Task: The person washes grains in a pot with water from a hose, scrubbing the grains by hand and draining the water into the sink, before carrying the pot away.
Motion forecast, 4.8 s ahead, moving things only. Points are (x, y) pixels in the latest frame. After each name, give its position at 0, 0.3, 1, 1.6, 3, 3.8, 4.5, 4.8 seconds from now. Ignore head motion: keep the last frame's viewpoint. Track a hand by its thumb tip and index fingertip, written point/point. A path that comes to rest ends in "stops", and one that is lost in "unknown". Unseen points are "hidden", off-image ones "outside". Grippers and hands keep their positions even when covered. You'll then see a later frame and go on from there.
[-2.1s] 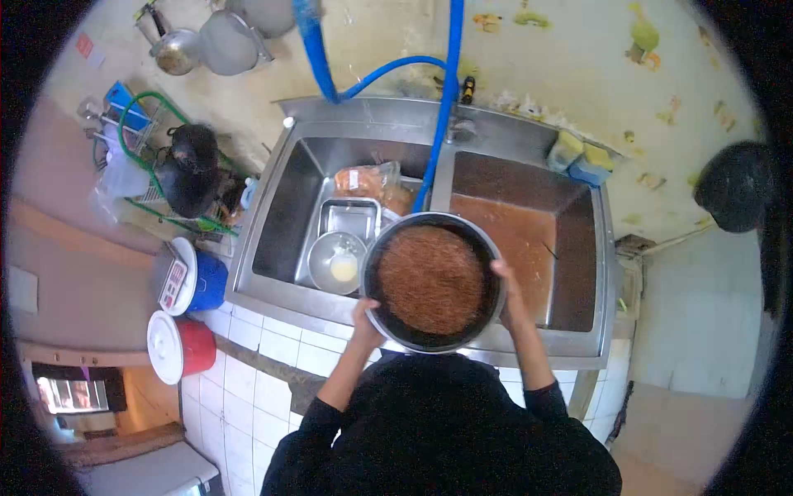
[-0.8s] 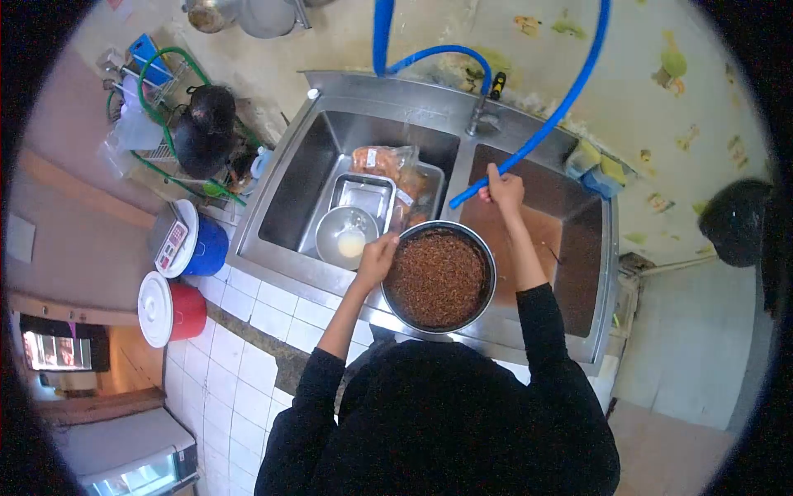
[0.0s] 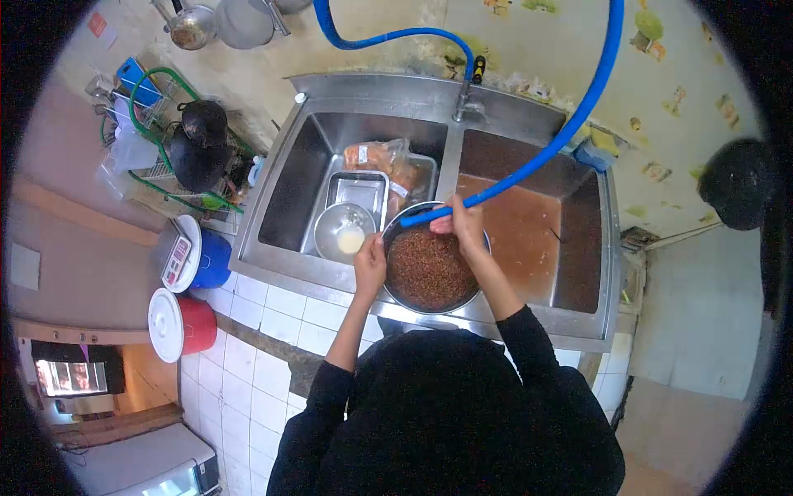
blue water hose: (582, 114) (600, 125) (625, 143) (571, 139) (578, 155) (512, 144) (479, 128) (474, 124)
left hand: (380, 240)/(382, 236) (379, 261)/(377, 250) (386, 230)/(387, 220) (386, 274)/(376, 250) (380, 263)/(378, 246) (452, 239)/(456, 236) (440, 211)/(445, 208) (438, 204)/(441, 200)
right hand: (456, 193)/(442, 209) (465, 196)/(449, 208) (491, 194)/(474, 202) (466, 198)/(451, 210) (476, 231)/(462, 247) (477, 235)/(465, 241) (413, 255)/(399, 253) (440, 223)/(430, 217)

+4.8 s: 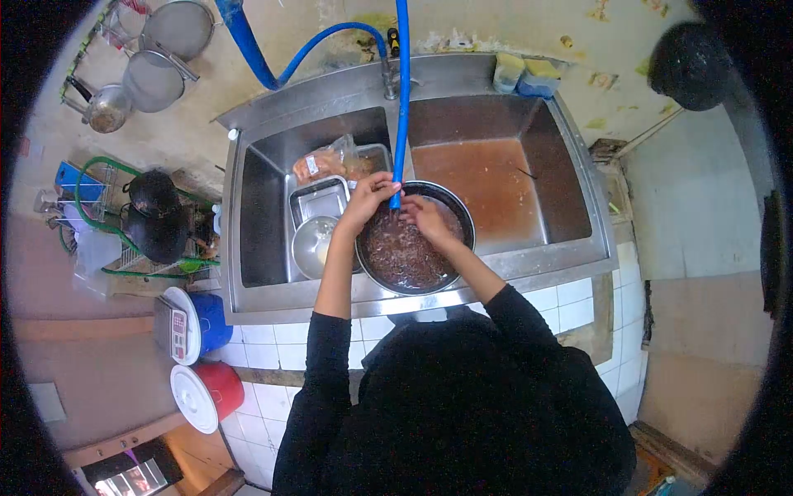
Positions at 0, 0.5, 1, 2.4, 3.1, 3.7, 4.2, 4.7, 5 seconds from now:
blue water hose: (404, 97) (401, 95) (408, 99) (386, 111) (408, 107) (375, 103) (383, 103) (376, 103) (376, 106)
left hand: (399, 187)/(400, 182) (402, 186)/(401, 183) (412, 195)/(414, 189) (383, 210)/(385, 204) (411, 210)/(412, 204) (376, 213)/(379, 208) (376, 207)/(379, 201) (367, 208)/(369, 202) (368, 211)/(370, 204)
right hand: (408, 204)/(397, 202) (424, 208)/(416, 200) (440, 218)/(437, 210) (389, 220)/(386, 216) (434, 259)/(436, 258) (380, 222)/(372, 223) (398, 209)/(388, 205) (375, 247)/(367, 248) (389, 220)/(380, 213)

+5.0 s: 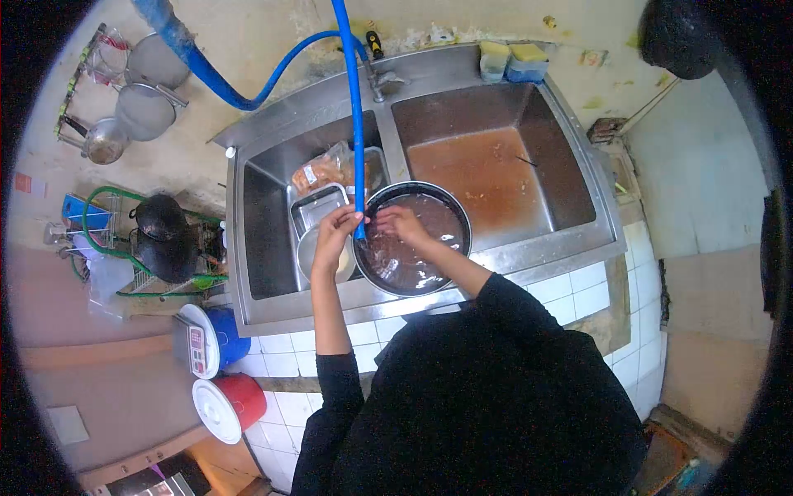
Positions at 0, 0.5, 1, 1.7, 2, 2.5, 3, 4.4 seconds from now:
blue water hose: (357, 112) (365, 111) (366, 109) (355, 120) (358, 139) (357, 155) (359, 164) (360, 170)
right hand: (386, 222)/(376, 216) (421, 218)/(418, 207) (408, 260)/(391, 252) (395, 204)/(423, 208) (383, 190)/(406, 183) (386, 188)/(404, 181) (386, 188)/(396, 185) (375, 190)/(385, 184)

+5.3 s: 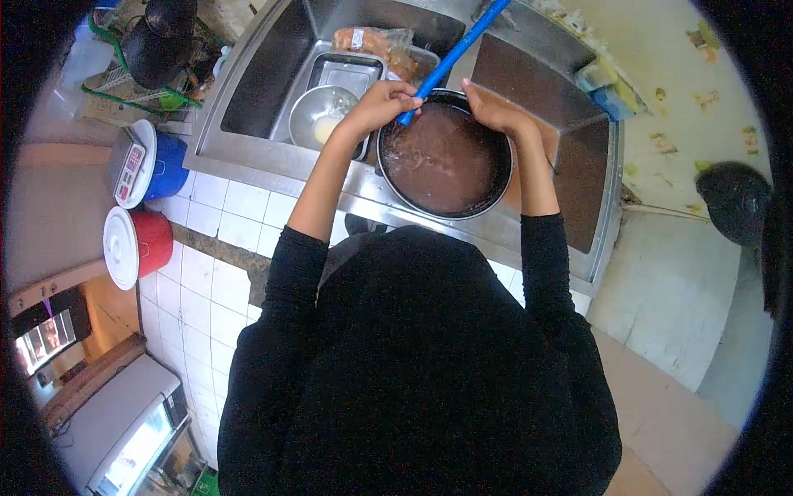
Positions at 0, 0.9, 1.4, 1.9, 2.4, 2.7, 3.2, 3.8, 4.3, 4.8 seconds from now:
blue water hose: (451, 58) (450, 59) (450, 59) (448, 60) (450, 60) (447, 42) (469, 24) outside stops
left hand: (420, 103)/(420, 103) (420, 103)/(420, 103) (421, 103)/(420, 102) (419, 103)/(420, 105) (420, 103)/(420, 104) (417, 74)/(419, 74) (414, 73)/(416, 66) (392, 117)/(387, 118) (390, 127)/(392, 136) (392, 155)/(376, 159)
right hand: (460, 83)/(458, 90) (458, 85)/(458, 92) (458, 84)/(457, 91) (459, 87)/(459, 93) (462, 85)/(460, 92) (470, 98)/(483, 99) (403, 168)/(392, 169) (454, 114)/(444, 109) (506, 102)/(509, 94) (505, 25)/(508, 30)

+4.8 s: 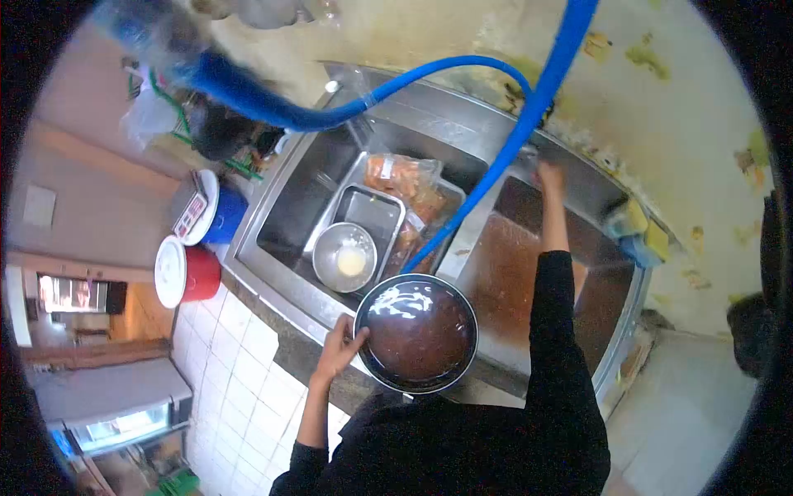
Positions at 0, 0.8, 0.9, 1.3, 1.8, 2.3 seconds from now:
round metal pot of grains: (415, 334) (421, 331) (404, 335) (244, 329) (132, 318) (99, 331)
metal faucet handle: (530, 156) (489, 159) (489, 159) hidden hidden hidden
left hand: (366, 331)/(356, 328) (361, 325)/(364, 328) (336, 328)/(340, 330) (191, 328)/(198, 332) (126, 333)/(129, 335) (98, 344)/(100, 346)
right hand: (532, 163)/(536, 168) (473, 315)/(473, 321) (448, 320)/(452, 333) (234, 312)/(254, 323) (123, 290)/(129, 291) (93, 311)/(97, 311)

